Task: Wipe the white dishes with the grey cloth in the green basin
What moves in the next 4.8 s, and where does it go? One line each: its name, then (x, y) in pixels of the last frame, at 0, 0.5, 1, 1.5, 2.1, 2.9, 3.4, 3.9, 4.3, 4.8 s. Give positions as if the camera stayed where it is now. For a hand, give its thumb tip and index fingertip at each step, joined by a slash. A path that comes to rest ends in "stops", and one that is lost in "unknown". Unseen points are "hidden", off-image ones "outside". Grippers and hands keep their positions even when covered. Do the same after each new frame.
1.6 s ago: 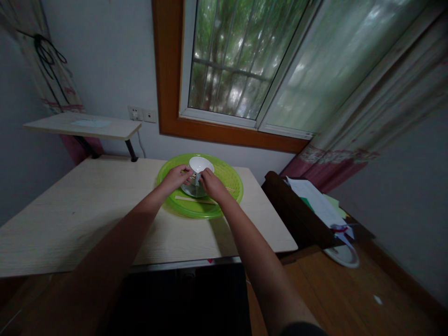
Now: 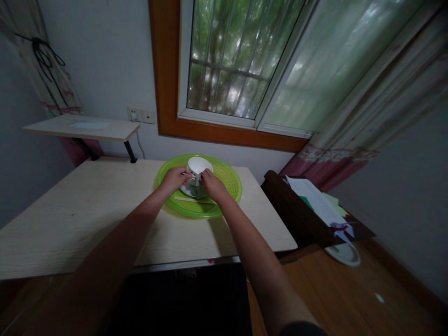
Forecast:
left hand: (192, 176)/(192, 177) (179, 166)/(178, 166) (188, 172)/(184, 172) (186, 170)/(183, 170) (188, 172)/(186, 172) (182, 171)/(182, 172) (191, 180)/(192, 181) (182, 172)/(184, 174) (188, 177)/(189, 178) (192, 180)/(190, 182)
right hand: (200, 180)/(199, 178) (205, 176)/(205, 175) (201, 180)/(201, 178) (199, 179)/(199, 177) (202, 179)/(202, 177) (207, 176)/(208, 174) (199, 183)/(200, 181) (206, 178)/(207, 177) (201, 182)/(202, 180) (199, 183)/(201, 180)

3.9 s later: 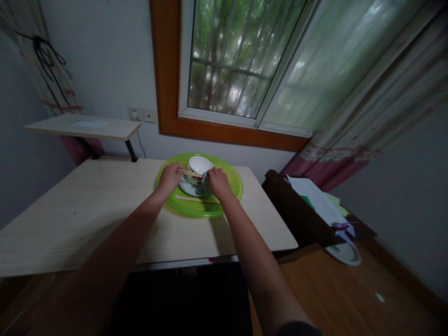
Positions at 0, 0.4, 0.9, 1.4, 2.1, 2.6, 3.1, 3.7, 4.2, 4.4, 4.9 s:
left hand: (183, 171)/(184, 173) (188, 176)/(190, 177) (192, 179)/(191, 181) (193, 181)/(190, 182) (191, 177)/(190, 179) (188, 175)/(188, 177) (188, 173)/(188, 175) (187, 172)/(188, 175) (188, 173)/(188, 176) (187, 172)/(187, 175) (185, 170)/(186, 172)
right hand: (207, 177)/(208, 176) (201, 181)/(203, 179) (200, 182)/(202, 179) (200, 182)/(202, 179) (203, 179)/(204, 177) (210, 176)/(210, 174) (209, 175)/(210, 173) (215, 170)/(213, 171) (210, 174)/(208, 172) (217, 172)/(215, 170) (224, 168)/(223, 169)

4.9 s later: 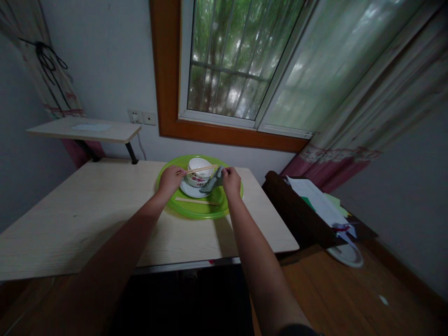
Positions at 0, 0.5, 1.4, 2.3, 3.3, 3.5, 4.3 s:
pair of wooden chopsticks: (199, 170) (200, 172) (204, 174) (196, 175) (195, 177) (194, 177) (189, 174)
grey cloth: (212, 181) (212, 177) (205, 177) (201, 181) stops
left hand: (185, 172)/(186, 174) (192, 177)/(193, 178) (196, 184)/(198, 185) (195, 177)/(196, 176) (196, 179)/(196, 181) (195, 180)/(195, 181) (178, 165)/(179, 168)
right hand: (224, 169)/(223, 171) (218, 168)/(221, 168) (213, 171)/(211, 171) (203, 183)/(198, 177) (203, 178)/(201, 171) (200, 180)/(199, 179) (200, 182)/(199, 181)

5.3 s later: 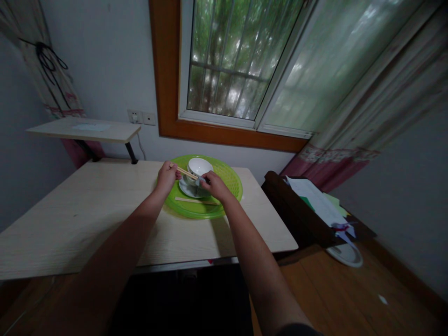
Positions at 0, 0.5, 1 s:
left hand: (177, 165)/(176, 168) (190, 174)/(187, 176) (180, 167)/(179, 169)

